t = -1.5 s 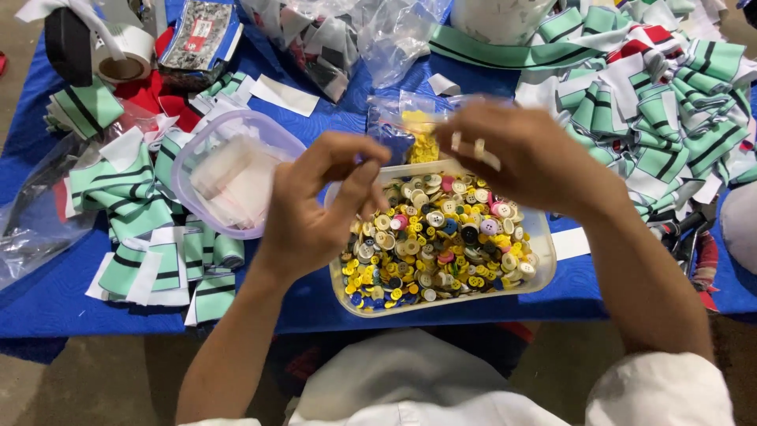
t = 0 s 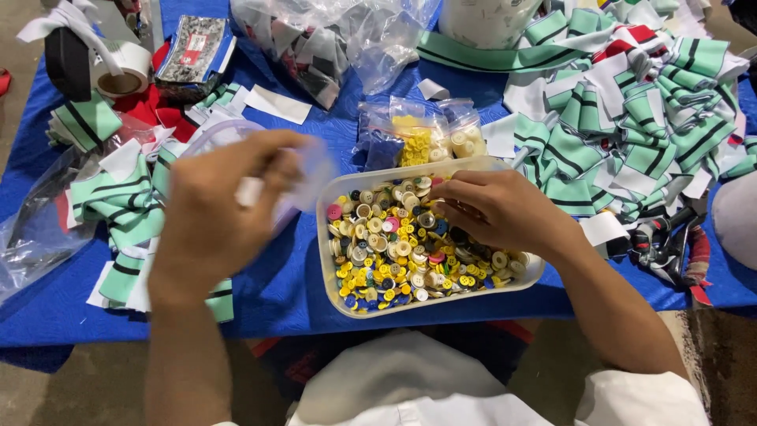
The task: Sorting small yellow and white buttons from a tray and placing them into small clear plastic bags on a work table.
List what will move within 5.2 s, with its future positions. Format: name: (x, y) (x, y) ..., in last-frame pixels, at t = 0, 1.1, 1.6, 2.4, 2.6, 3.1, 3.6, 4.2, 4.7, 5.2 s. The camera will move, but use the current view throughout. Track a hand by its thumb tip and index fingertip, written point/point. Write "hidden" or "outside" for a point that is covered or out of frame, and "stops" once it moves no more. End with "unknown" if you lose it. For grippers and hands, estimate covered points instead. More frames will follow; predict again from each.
small clear zip bag: (296, 175) (405, 182) (407, 191) (407, 188) (410, 195) (414, 204) (414, 195) (430, 181) (427, 174) (432, 163)
left hand: (301, 163)/(302, 140) (419, 176)/(420, 173) (416, 197)/(403, 187) (422, 208)/(421, 159) (420, 214)/(422, 174) (426, 221)/(434, 180) (425, 215)/(433, 174) (435, 207)/(423, 156) (390, 145)/(402, 136) (386, 144)/(397, 127)
right hand: (439, 212)/(432, 197) (449, 193)/(432, 179) (451, 202)/(427, 182) (456, 202)/(426, 187) (456, 200)/(425, 196) (459, 221)/(424, 203) (465, 216)/(427, 186) (480, 190)/(458, 170) (462, 194)/(448, 182) (472, 187)/(460, 172)

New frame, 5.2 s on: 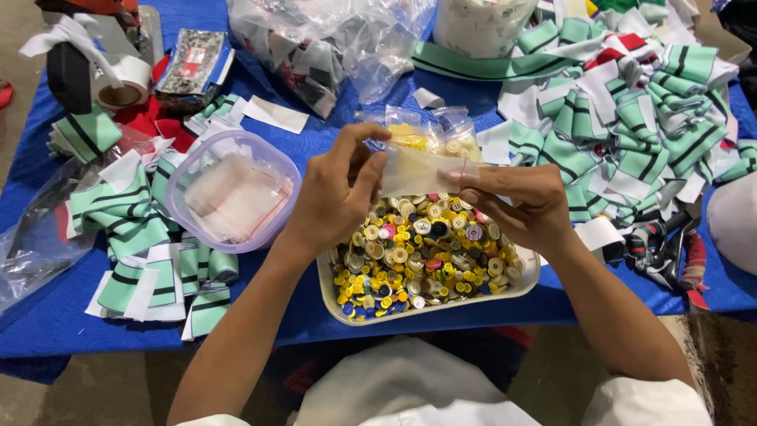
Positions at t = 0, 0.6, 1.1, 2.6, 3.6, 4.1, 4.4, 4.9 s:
small clear zip bag: (423, 173) (421, 168) (412, 201) (407, 197) (400, 194) (407, 194) (414, 190) (414, 214)
left hand: (378, 154)/(389, 138) (374, 153)/(385, 135) (429, 228)/(432, 170) (428, 216)/(427, 170) (421, 211)/(416, 162) (424, 220)/(420, 169) (423, 209)/(423, 175) (428, 234)/(431, 193)
right hand: (464, 196)/(452, 181) (468, 193)/(455, 174) (459, 220)/(430, 205) (442, 213)/(431, 206) (458, 192)/(441, 175) (434, 214)/(427, 208) (442, 211)/(435, 203) (449, 208)/(440, 199)

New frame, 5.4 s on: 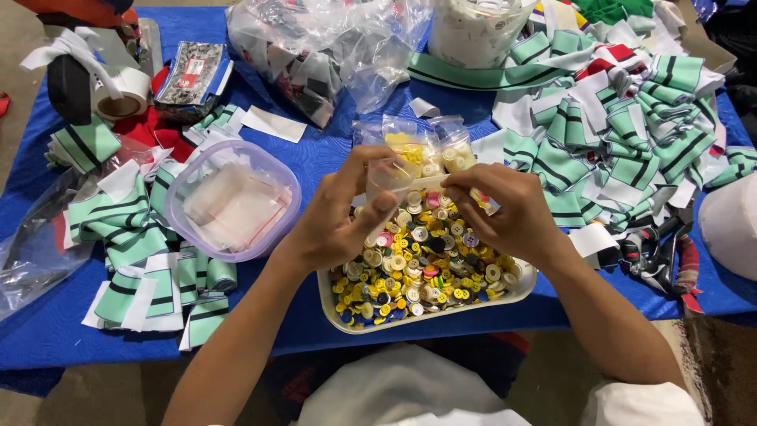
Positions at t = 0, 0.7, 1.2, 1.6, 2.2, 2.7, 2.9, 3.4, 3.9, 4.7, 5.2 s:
small clear zip bag: (394, 181) (395, 199) (410, 218) (398, 199) (377, 177) (404, 207) (404, 212) (398, 204) (386, 184) (391, 197) (398, 218)
left hand: (390, 202)/(402, 163) (416, 213)/(414, 185) (424, 236)/(422, 199) (415, 215)/(419, 192) (388, 189)/(404, 171) (423, 228)/(425, 196) (422, 230)/(424, 200) (418, 220)/(419, 200) (399, 196)/(409, 180) (413, 210)/(418, 190) (421, 236)/(419, 214)
right hand: (452, 189)/(441, 183) (444, 210)/(431, 200) (449, 214)/(436, 208) (464, 209)/(442, 207) (452, 242)/(440, 229) (451, 211)/(430, 211) (446, 211)/(433, 205) (455, 196)/(441, 187) (431, 239)/(415, 232) (445, 214)/(435, 210) (444, 216)/(436, 208)

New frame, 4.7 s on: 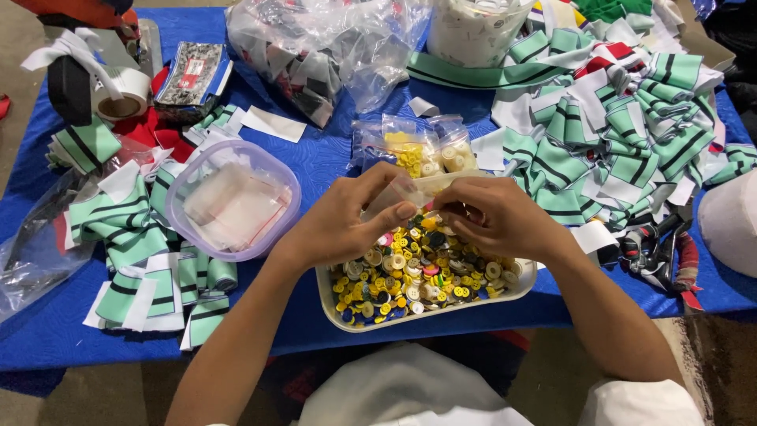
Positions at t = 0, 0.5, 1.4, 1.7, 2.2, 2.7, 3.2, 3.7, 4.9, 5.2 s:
small clear zip bag: (392, 196) (399, 217) (386, 202) (394, 207) (398, 217) (400, 210) (365, 176) (364, 170) (398, 217) (399, 212)
left hand: (414, 209)/(418, 190) (422, 236)/(420, 214) (409, 214)/(413, 189) (416, 224)/(415, 194) (423, 239)/(417, 207) (422, 230)/(417, 206) (380, 184)/(395, 173) (375, 180)/(390, 173) (420, 243)/(418, 206) (423, 237)/(420, 200)
right hand: (445, 214)/(436, 210) (445, 216)/(437, 208) (409, 261)/(389, 260) (471, 216)/(444, 212) (433, 210)/(418, 204) (459, 185)/(436, 183) (430, 198)/(411, 202) (424, 220)/(418, 210) (430, 216)/(420, 211) (432, 216)/(415, 206)

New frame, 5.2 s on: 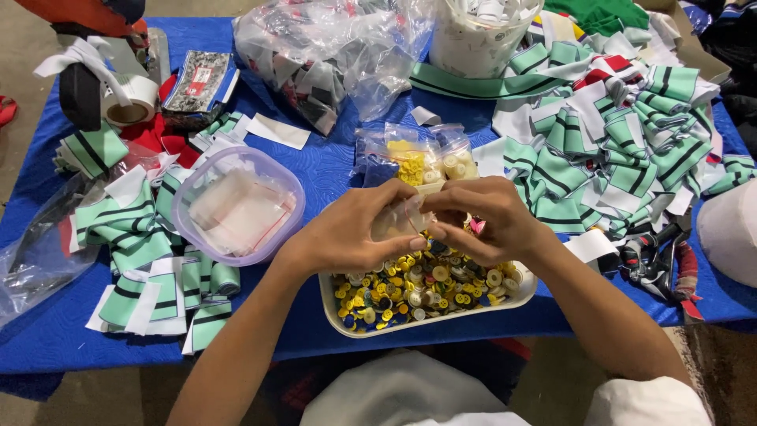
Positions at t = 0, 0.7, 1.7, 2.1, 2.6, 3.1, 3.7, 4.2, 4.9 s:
small clear zip bag: (401, 219) (387, 196) (383, 192) (381, 183) (378, 182) (389, 200) (389, 204) (395, 206) (385, 196)
left hand: (425, 243)/(422, 207) (408, 218)/(417, 179) (404, 209)/(410, 171) (397, 201)/(406, 166) (396, 200)/(399, 162) (411, 217)/(419, 187) (415, 215)/(420, 199) (416, 226)/(421, 200) (407, 209)/(408, 182)
right hand: (433, 223)/(417, 213) (446, 195)/(429, 175) (423, 237)/(417, 225) (418, 229)/(391, 214) (394, 245)/(383, 234) (447, 228)/(427, 225) (436, 201)/(433, 198) (443, 192)/(428, 185) (415, 236)/(395, 234)

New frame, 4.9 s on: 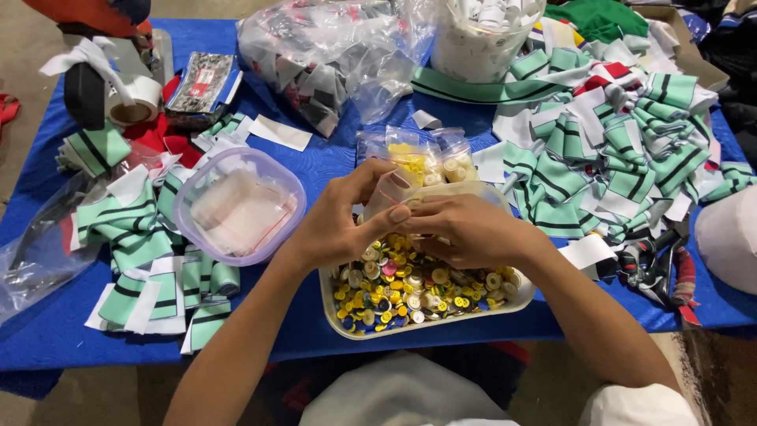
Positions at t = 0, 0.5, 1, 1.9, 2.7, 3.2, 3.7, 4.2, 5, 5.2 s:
small clear zip bag: (386, 198) (386, 197) (388, 199) (388, 206) (399, 212) (389, 201) (385, 204) (389, 204) stops
left hand: (407, 211)/(409, 184) (408, 212)/(409, 186) (409, 213)/(412, 190) (415, 219)/(417, 196) (418, 230)/(419, 211) (411, 218)/(413, 197) (411, 217)/(412, 200) (411, 217)/(411, 201) (415, 218)/(412, 203) (419, 219)/(414, 207)
right hand: (415, 238)/(395, 235) (418, 237)/(400, 233) (412, 244)/(402, 246) (438, 210)/(427, 208) (449, 201)/(432, 192) (422, 239)/(411, 232) (418, 231)/(405, 230) (428, 243)/(412, 235) (424, 230)/(425, 222) (422, 217)/(416, 210)

